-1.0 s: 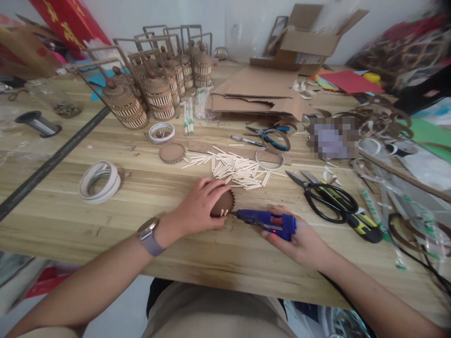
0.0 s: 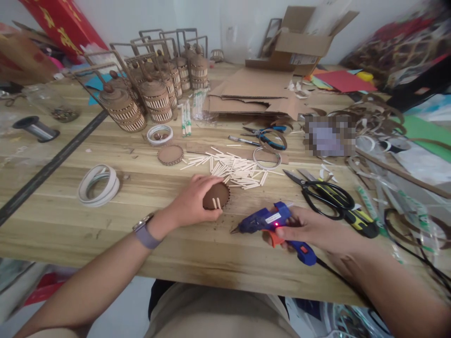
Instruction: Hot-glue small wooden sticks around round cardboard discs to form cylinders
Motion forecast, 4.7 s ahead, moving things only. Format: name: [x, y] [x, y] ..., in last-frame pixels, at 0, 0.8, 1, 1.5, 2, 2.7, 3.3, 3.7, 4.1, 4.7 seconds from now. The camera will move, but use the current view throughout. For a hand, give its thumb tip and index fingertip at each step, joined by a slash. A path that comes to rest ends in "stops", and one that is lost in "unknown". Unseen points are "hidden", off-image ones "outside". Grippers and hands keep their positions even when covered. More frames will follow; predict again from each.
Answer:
blue hot glue gun: [273, 223] [263, 222] [263, 222] [263, 222] [263, 222] [263, 222] [263, 222] [263, 222] [266, 217] [262, 219]
round cardboard disc with sticks on its rim: [217, 196] [223, 203] [222, 203] [221, 198] stops
small wooden stick: hidden hidden hidden [269, 173] [230, 205] [228, 205] stops
left hand: [218, 209]/[226, 180] [222, 218]/[234, 188] [222, 218]/[233, 188] [220, 213]/[230, 183] [219, 213]/[229, 183] [219, 212]/[230, 184] [220, 213]/[230, 187] [221, 213]/[229, 185] [220, 212]/[229, 184] [220, 211]/[226, 182]
right hand: [272, 230]/[271, 235] [266, 178]/[259, 181] [266, 179]/[263, 184] [266, 175]/[263, 176] [238, 208]/[235, 209] [236, 207]/[235, 210] [233, 206]/[234, 210] [251, 203]/[261, 205] [280, 232]/[282, 230] [255, 228]/[253, 228]

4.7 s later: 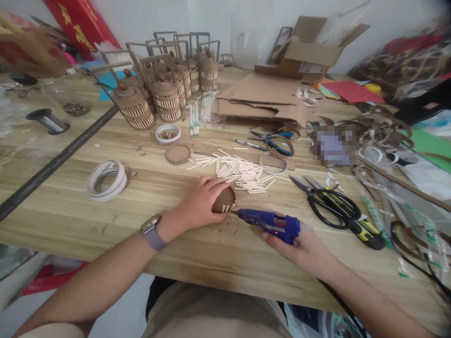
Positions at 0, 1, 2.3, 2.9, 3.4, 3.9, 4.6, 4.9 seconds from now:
blue hot glue gun: [273, 223] [269, 227] [273, 231] [281, 241] stops
right hand: [262, 232]/[259, 232] [259, 231]/[258, 234] [261, 237]/[261, 240] [279, 204]/[293, 215] [245, 188]/[237, 187] [240, 205]/[240, 208] [234, 205]/[231, 208] [233, 208]/[232, 209]

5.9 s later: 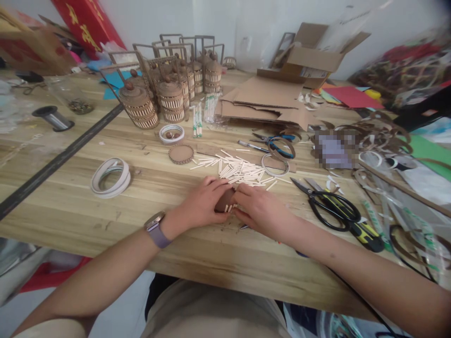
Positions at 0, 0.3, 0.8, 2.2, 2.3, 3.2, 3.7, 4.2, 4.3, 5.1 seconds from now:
blue hot glue gun: [283, 242] [283, 242] [283, 242] [283, 242] [283, 242] [295, 203] [276, 213] [274, 214] [273, 213] [277, 209]
right hand: [234, 206]/[235, 208] [234, 206]/[236, 208] [235, 206]/[234, 208] [264, 203]/[267, 208] [275, 207]/[283, 214] [280, 214]/[278, 214] [264, 222]/[264, 221] [263, 221]/[264, 224] [262, 221]/[264, 224] [264, 221]/[266, 221]

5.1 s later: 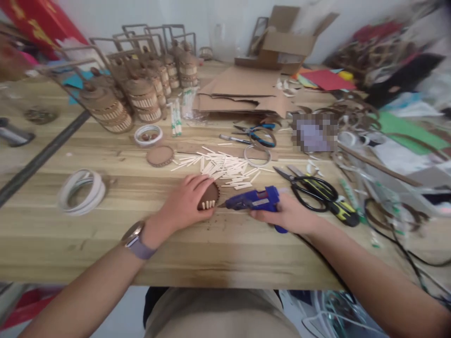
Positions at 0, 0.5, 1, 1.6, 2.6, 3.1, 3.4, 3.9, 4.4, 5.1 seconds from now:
blue hot glue gun: [259, 202] [261, 193] [259, 203] [253, 206] [252, 208] [261, 211] stops
round cardboard disc with sticks on its rim: [208, 195] [209, 197] [209, 196] [209, 196] [208, 196] [208, 195] [210, 199] [214, 192] [217, 186] [216, 186]
small wooden stick: [214, 204] [213, 203] [214, 203] [214, 204] [214, 204] [212, 203] [214, 207] [217, 200] [217, 194] [218, 195]
left hand: [212, 205]/[215, 180] [212, 206]/[215, 181] [211, 206]/[216, 180] [211, 206]/[218, 180] [211, 206]/[215, 180] [210, 206]/[215, 180] [211, 209]/[220, 183] [216, 204]/[223, 179] [215, 199]/[226, 172] [218, 202]/[226, 172]
right hand: [248, 215]/[250, 214] [248, 205]/[252, 207] [246, 213]/[242, 211] [241, 215]/[247, 220] [242, 215]/[246, 217] [257, 216]/[260, 224] [264, 202]/[285, 212] [237, 177]/[234, 177] [242, 172]/[240, 175] [235, 184]/[233, 183]

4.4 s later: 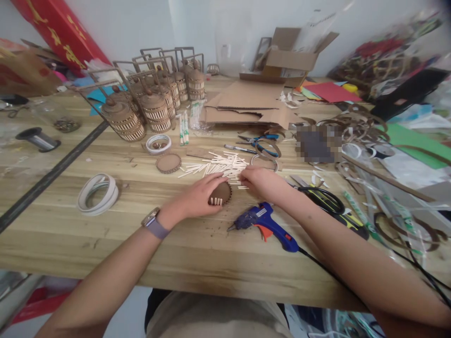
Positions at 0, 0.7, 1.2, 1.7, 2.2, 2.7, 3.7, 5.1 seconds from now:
blue hot glue gun: [262, 219] [262, 219] [262, 219] [262, 219] [262, 219] [262, 219] [260, 218] [265, 206]
small wooden stick: hidden [236, 191] [225, 203] stops
left hand: [218, 206]/[229, 180] [220, 210]/[229, 181] [220, 208]/[228, 180] [222, 208]/[228, 181] [222, 208]/[228, 181] [223, 207]/[229, 174] [222, 204]/[227, 170] [222, 205]/[226, 170]
right hand: [245, 180]/[243, 183] [238, 192]/[235, 191] [227, 204]/[227, 206] [228, 202]/[226, 205] [227, 200]/[227, 205] [226, 201]/[228, 204] [271, 234]/[271, 227] [255, 213]/[255, 215]

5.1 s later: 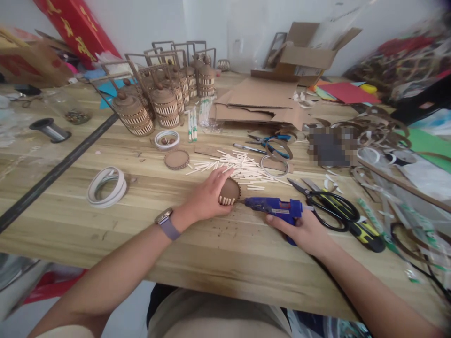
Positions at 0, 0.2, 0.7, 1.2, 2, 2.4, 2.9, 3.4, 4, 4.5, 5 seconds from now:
blue hot glue gun: [278, 209] [277, 209] [274, 212] [272, 212] [271, 213] [272, 213] [273, 215] [270, 225] stops
small wooden stick: hidden hidden hidden hidden hidden hidden hidden hidden hidden [244, 194] [236, 200]
right hand: [265, 215]/[264, 217] [265, 217]/[263, 220] [263, 218]/[259, 220] [262, 217]/[257, 218] [262, 218]/[259, 220] [262, 218]/[259, 221] [262, 218]/[261, 218] [265, 229]/[274, 250] [254, 187]/[254, 190] [243, 192]/[241, 192] [238, 201]/[237, 201]

